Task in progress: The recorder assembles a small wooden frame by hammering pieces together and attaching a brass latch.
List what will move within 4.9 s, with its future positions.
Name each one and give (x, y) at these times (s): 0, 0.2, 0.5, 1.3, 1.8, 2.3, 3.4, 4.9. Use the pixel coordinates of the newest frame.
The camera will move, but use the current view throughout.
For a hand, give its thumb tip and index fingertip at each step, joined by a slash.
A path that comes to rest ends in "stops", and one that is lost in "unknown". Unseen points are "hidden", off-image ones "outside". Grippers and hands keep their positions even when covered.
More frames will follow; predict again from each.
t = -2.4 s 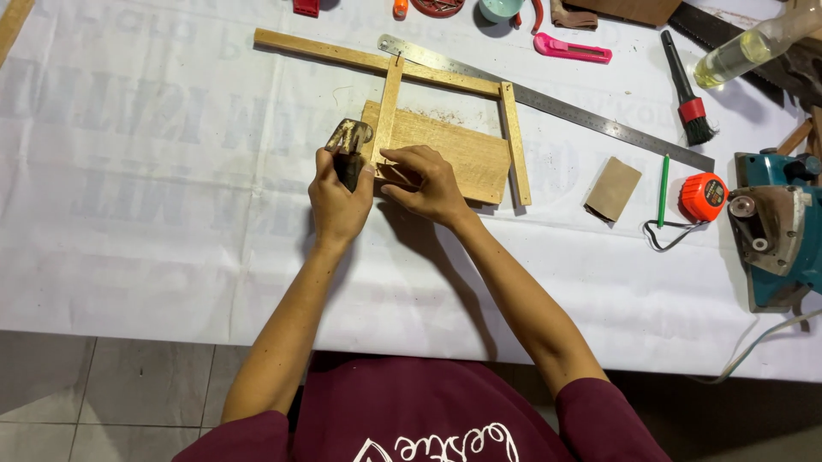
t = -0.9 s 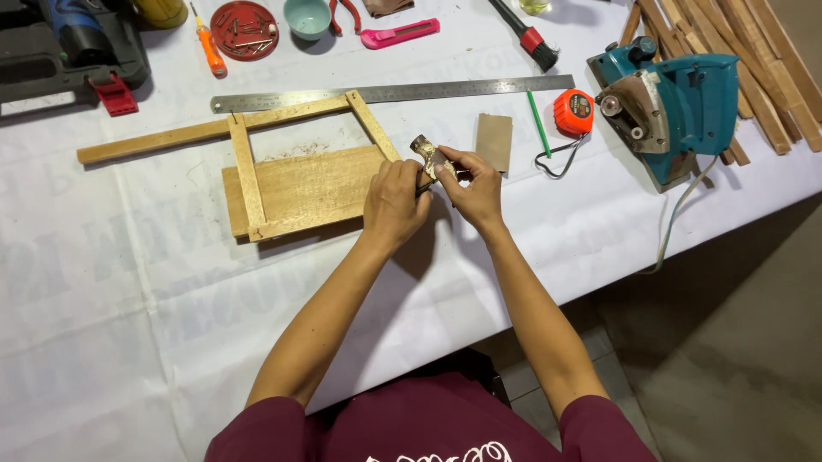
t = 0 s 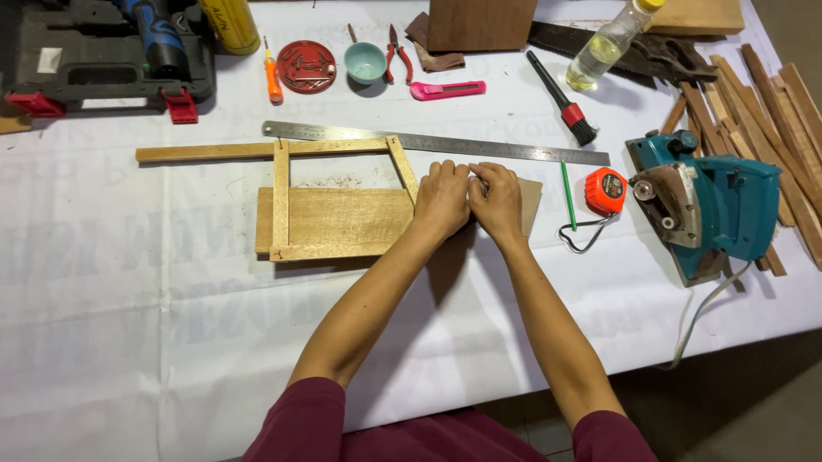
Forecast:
wooden frame with one long rail: (331, 186) (331, 186) (331, 186) (331, 186) (331, 186) (331, 186) (331, 186) (317, 206)
left hand: (463, 192)/(462, 177) (413, 172)/(410, 154) (343, 146)/(339, 134) (300, 65)/(300, 56) (297, 59)/(300, 58) (287, 65)/(284, 46) (288, 144)/(286, 136) (360, 268)/(359, 268)
right hand: (473, 179)/(471, 166) (420, 168)/(418, 155) (352, 153)/(347, 136) (322, 65)/(305, 51) (315, 66)/(308, 57) (317, 70)/(306, 56) (302, 152)/(301, 143) (389, 246)/(400, 218)

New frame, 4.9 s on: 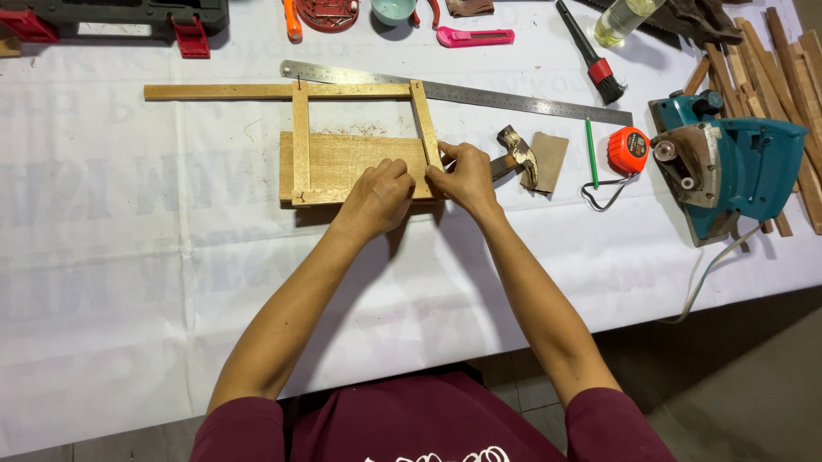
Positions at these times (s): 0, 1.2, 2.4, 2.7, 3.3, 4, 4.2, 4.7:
left hand: (404, 192)/(403, 191) (393, 198)/(391, 193) (412, 210)/(401, 195) (413, 212)/(404, 193) (410, 211)/(402, 193) (409, 211)/(398, 190) (410, 216)/(398, 194) (408, 181)/(414, 175)
right hand: (431, 173)/(442, 145) (412, 177)/(428, 148) (411, 176)/(425, 149) (411, 176)/(426, 148) (410, 177)/(427, 150) (409, 175)/(423, 144) (411, 172)/(424, 147) (424, 170)/(418, 148)

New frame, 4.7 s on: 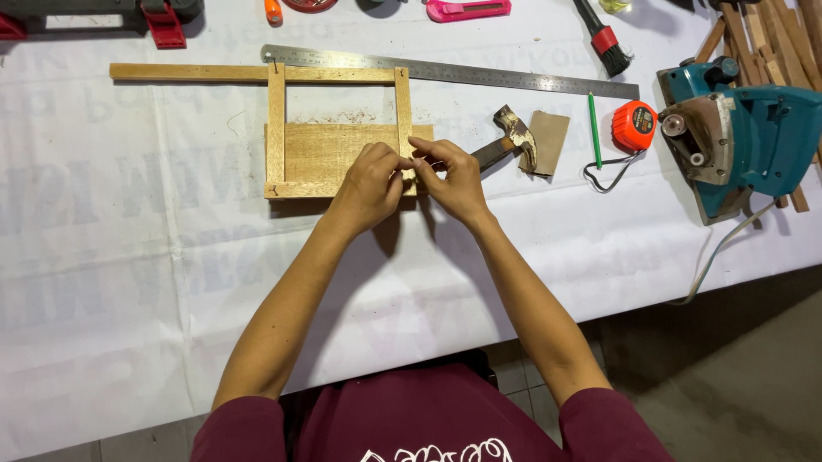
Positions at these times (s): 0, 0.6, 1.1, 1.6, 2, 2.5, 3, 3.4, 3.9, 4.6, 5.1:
claw hammer: (506, 144) (506, 144) (508, 130) (423, 116) (382, 158) (381, 169) (391, 174) stops
small metal nail: (411, 159) (496, 143) (531, 142) (441, 157) (399, 178) (401, 181) hidden hidden hidden hidden hidden
left hand: (400, 175)/(406, 169) (490, 148)/(490, 131) (499, 156)/(513, 119) (427, 129)/(419, 113) (378, 177)/(374, 161) (378, 189)/(372, 171) (385, 197)/(381, 178) (386, 195)/(380, 174) (389, 195)/(381, 177) (391, 192)/(382, 170) (393, 194)/(383, 167)
right hand: (417, 162)/(410, 140) (500, 154)/(499, 135) (537, 145)/(539, 137) (443, 164)/(443, 156) (406, 185)/(402, 175) (406, 185)/(405, 179) stops

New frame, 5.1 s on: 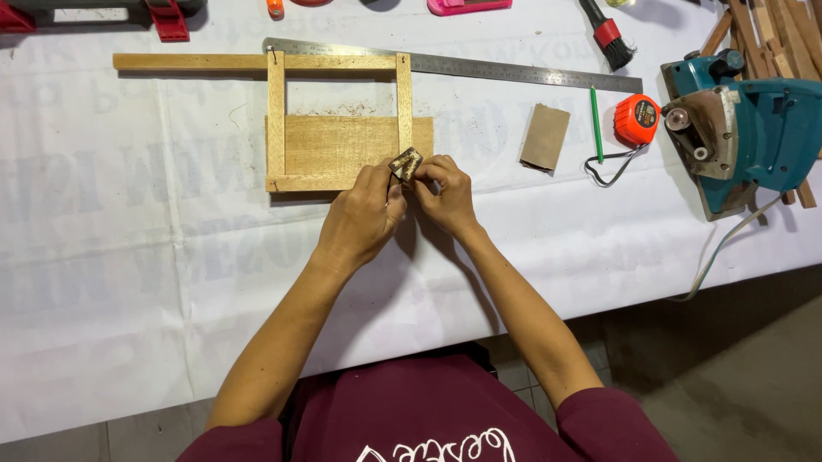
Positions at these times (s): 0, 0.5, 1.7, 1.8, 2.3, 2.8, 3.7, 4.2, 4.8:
claw hammer: (402, 167) (402, 162) (368, 154) (366, 153) (363, 150) (353, 137) (353, 138) (381, 141) (374, 127)
wooden frame with one long rail: (331, 112) (331, 112) (332, 110) (331, 111) (327, 103) (323, 93) stops
left hand: (397, 189)/(388, 162) (394, 184)/(385, 160) (361, 190)/(359, 155) (361, 189)/(355, 157) (343, 186)/(352, 156) (334, 177)/(341, 142) (338, 175)/(341, 144) (386, 168)/(375, 142) (385, 151)/(370, 140)
right hand: (415, 179)/(416, 177) (413, 180)/(413, 175) (408, 169)/(409, 167) (407, 169)/(409, 168) (409, 163)/(410, 162) (408, 158)/(407, 157) (405, 159)/(405, 158) (405, 162)/(405, 155) (403, 161)/(406, 161)

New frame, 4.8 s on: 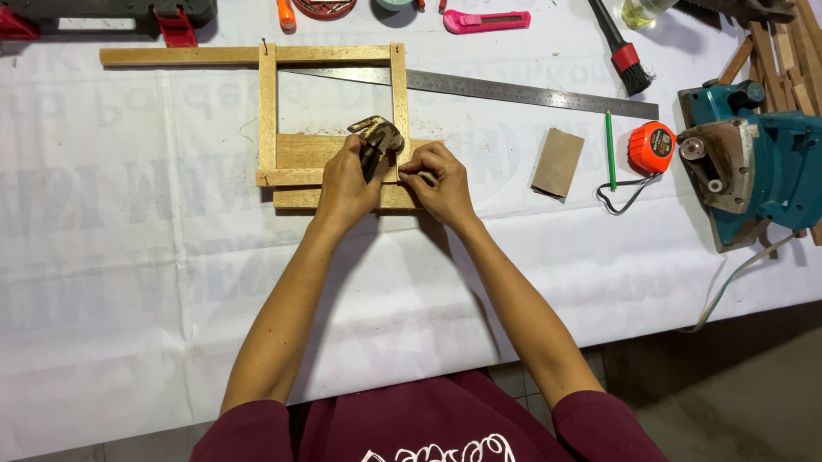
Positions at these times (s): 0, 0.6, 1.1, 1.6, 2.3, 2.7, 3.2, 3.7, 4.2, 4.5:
claw hammer: (375, 141) (389, 157) (393, 157) (392, 159) (395, 159) (393, 155) (389, 155) (397, 160) (393, 155) (390, 155)
left hand: (385, 166)/(371, 154) (391, 178)/(381, 167) (396, 180)/(379, 163) (393, 181)/(377, 162) (395, 181)/(379, 160) (397, 175)/(379, 153) (390, 178)/(373, 158) (397, 179)/(382, 153) (394, 177)/(379, 157) (391, 176)/(375, 163)

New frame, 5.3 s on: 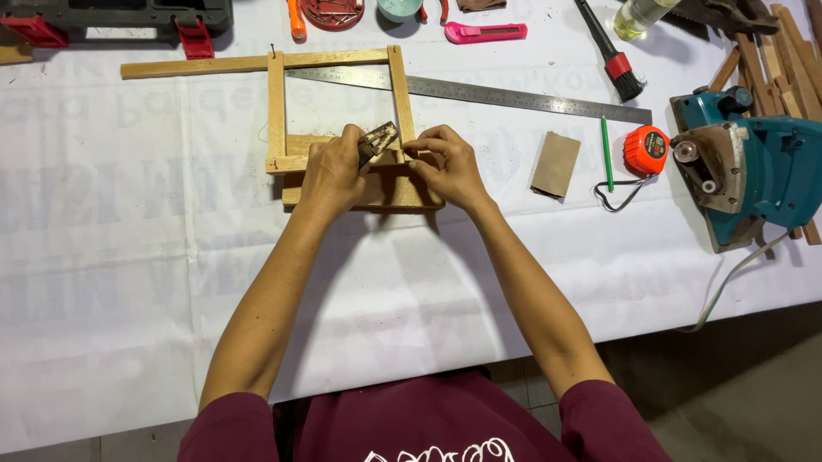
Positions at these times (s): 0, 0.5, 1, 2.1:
claw hammer: (375, 144) (380, 137) (399, 128) (403, 130)
left hand: (352, 163)/(358, 146) (362, 164)/(363, 142) (400, 151)/(385, 142) (402, 148)/(387, 137)

